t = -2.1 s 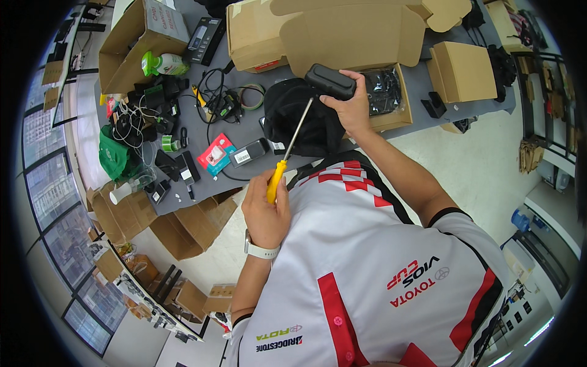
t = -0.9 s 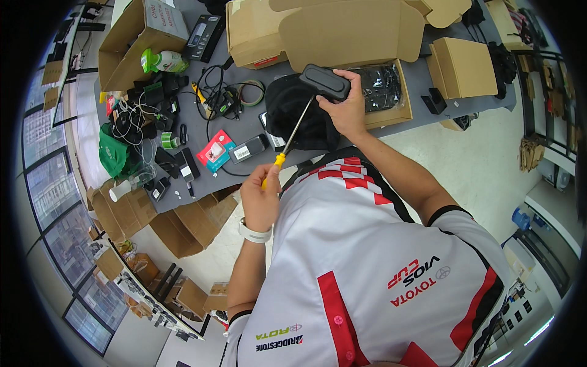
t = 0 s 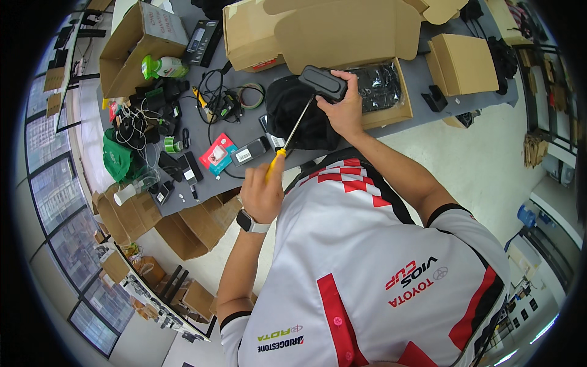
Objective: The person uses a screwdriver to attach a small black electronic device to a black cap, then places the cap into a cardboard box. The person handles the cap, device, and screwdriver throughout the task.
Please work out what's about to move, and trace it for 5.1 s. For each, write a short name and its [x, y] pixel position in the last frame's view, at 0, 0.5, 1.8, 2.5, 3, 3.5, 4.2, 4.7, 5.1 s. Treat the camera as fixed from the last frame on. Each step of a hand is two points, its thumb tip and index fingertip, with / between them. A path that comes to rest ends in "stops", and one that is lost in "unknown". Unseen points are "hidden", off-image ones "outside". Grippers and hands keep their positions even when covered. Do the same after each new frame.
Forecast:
yellow-handled screwdriver: [282, 152] [283, 153] [284, 147] [284, 156] [286, 152] [247, 147] [264, 131] [261, 134] [215, 175]
black cap: [300, 115] [297, 118] [303, 114] [303, 118] [304, 116] [307, 125] [309, 147] [309, 151] [265, 172]
small black electronic device: [323, 83] [324, 84] [323, 80] [326, 88] [327, 85] [322, 83] [297, 102] [295, 105] [243, 136]
left hand: [276, 163]/[273, 152] [277, 159]/[283, 157] [282, 163]/[277, 144] [288, 161]/[280, 147] [281, 156]/[292, 158] [260, 151]/[249, 145] [286, 127]/[281, 134] [284, 130]/[277, 137] [232, 168]/[228, 171]
right hand: [319, 97]/[335, 74] [320, 96]/[334, 72] [320, 95]/[334, 70] [323, 101]/[337, 77] [324, 99]/[338, 75] [324, 85]/[326, 78] [313, 83]/[302, 90] [312, 84]/[299, 93] [312, 94]/[315, 88]

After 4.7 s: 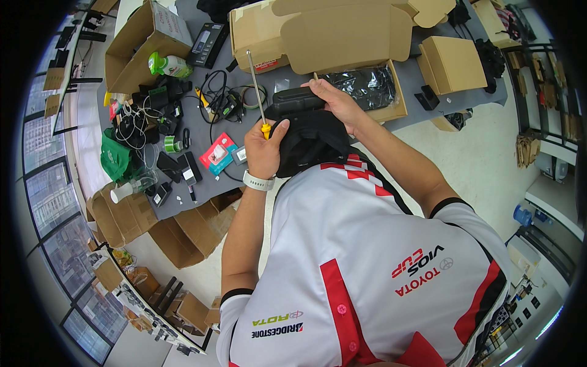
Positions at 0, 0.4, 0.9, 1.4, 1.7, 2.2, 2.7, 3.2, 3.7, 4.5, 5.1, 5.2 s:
yellow-handled screwdriver: [265, 127] [219, 167] [211, 171] [229, 157] [240, 147] [248, 144] [254, 146] [261, 147] [260, 147] [254, 146] [254, 159] [257, 165]
black cap: [311, 143] [268, 165] [259, 167] [273, 158] [283, 152] [287, 150] [286, 149] [288, 150] [294, 149] [292, 150] [284, 127] [284, 127]
small black electronic device: [298, 100] [247, 129] [230, 130] [250, 122] [263, 113] [268, 112] [273, 114] [276, 115] [283, 112] [281, 112] [289, 91] [288, 91]
left hand: [287, 123]/[281, 130] [236, 161]/[231, 164] [226, 160]/[222, 162] [247, 148]/[242, 154] [259, 139]/[254, 147] [265, 136]/[260, 145] [272, 138]/[266, 147] [277, 139]/[270, 147] [278, 143]/[271, 148] [272, 140]/[265, 146] [254, 181]/[240, 160] [259, 184]/[247, 171]
right hand: [314, 80]/[301, 90] [312, 93]/[315, 88] [291, 118]/[294, 112] [293, 110]/[295, 105] [304, 106]/[301, 104] [296, 127]/[295, 122] [292, 131]/[295, 123] [293, 130]/[298, 123] [295, 132]/[292, 121] [294, 130]/[290, 124] [298, 114]/[294, 102] [298, 114]/[295, 102]

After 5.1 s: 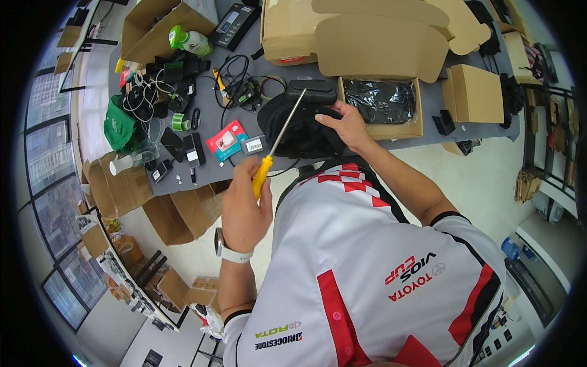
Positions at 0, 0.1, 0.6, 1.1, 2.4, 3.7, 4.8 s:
yellow-handled screwdriver: [269, 159] [271, 165] [283, 173] [284, 173] [283, 179] [283, 170] [281, 170]
left hand: [265, 181]/[255, 158] [270, 185]/[260, 170] [279, 191]/[274, 183] [277, 190]/[274, 184] [285, 197]/[283, 192] [280, 185]/[279, 173] [278, 186]/[280, 177]

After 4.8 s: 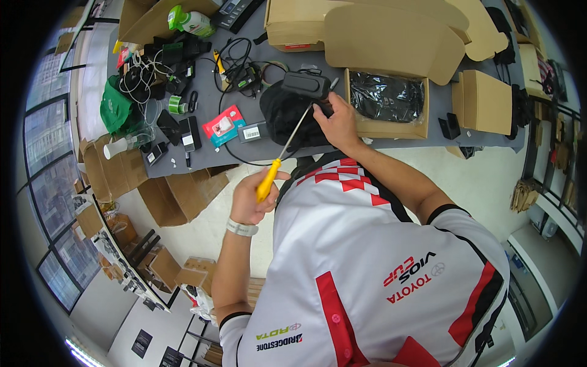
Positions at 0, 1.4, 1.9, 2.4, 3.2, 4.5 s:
yellow-handled screwdriver: [277, 162] [281, 155] [280, 156] [246, 147] [267, 100] [263, 98]
black cap: [294, 116] [296, 117] [295, 117] [311, 112] [345, 149] [313, 123]
small black electronic device: [306, 85] [307, 81] [307, 83] [333, 72] [376, 112] [350, 130]
left hand: [272, 179]/[276, 169] [281, 167]/[272, 149] [281, 166]/[276, 150] [252, 156]/[244, 149] [265, 102]/[260, 95] [298, 97]/[301, 90]
right hand: [314, 107]/[321, 102] [319, 106]/[319, 97] [320, 108]/[321, 100] [340, 93]/[338, 88] [382, 138]/[377, 117] [350, 146]/[349, 119]

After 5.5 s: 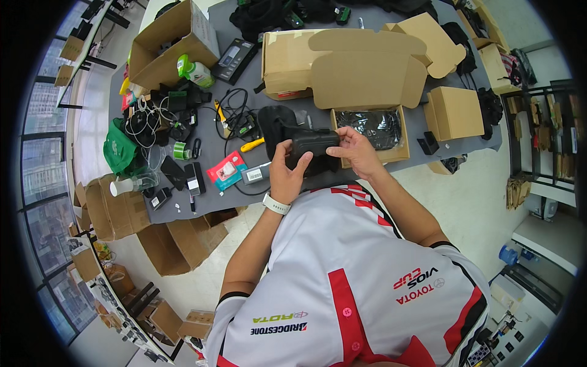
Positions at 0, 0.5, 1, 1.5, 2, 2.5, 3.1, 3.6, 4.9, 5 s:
black cap: [295, 139] [295, 140] [296, 141] [295, 141] [294, 140] [295, 139] [293, 139] [294, 139] [315, 151] [314, 151]
small black electronic device: [316, 143] [315, 145] [316, 146] [316, 146] [315, 145] [315, 144] [314, 143] [316, 144] [262, 146] [261, 147]
left hand: [309, 153]/[296, 142] [305, 155]/[297, 141] [304, 156]/[298, 139] [305, 157]/[299, 140] [304, 156]/[299, 140] [304, 155]/[299, 140] [303, 154]/[298, 139] [305, 154]/[299, 140] [261, 132]/[272, 123] [261, 133]/[270, 124]
right hand: [328, 150]/[332, 134] [326, 156]/[335, 133] [326, 158]/[337, 136] [327, 158]/[337, 136] [326, 157]/[335, 134] [325, 156]/[335, 133] [324, 155]/[335, 134] [326, 155]/[337, 135] [285, 198]/[265, 172] [282, 201]/[263, 177]

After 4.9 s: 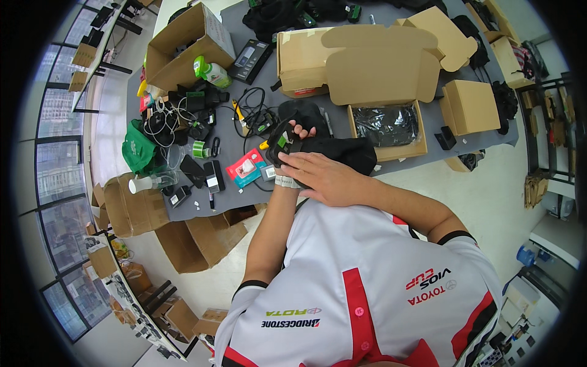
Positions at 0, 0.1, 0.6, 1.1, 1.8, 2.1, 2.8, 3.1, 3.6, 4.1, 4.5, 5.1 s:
black cap: [333, 149] [332, 148] [326, 150] [324, 154] [299, 186] [311, 187] [322, 187] stops
small black electronic device: [281, 144] [280, 145] [280, 151] [288, 140] [291, 157] [300, 156] [309, 160] stops
left hand: [279, 131]/[290, 122] [279, 132]/[289, 123] [277, 138]/[288, 128] [287, 153]/[290, 132] [278, 155]/[288, 150] [291, 161]/[289, 148] [304, 168]/[299, 151] stops
right hand: [304, 195]/[284, 169] [301, 198]/[282, 174] [302, 202]/[282, 179] [307, 183]/[301, 152] [306, 158]/[301, 146] [315, 151]/[308, 146] [322, 155]/[319, 151] stops

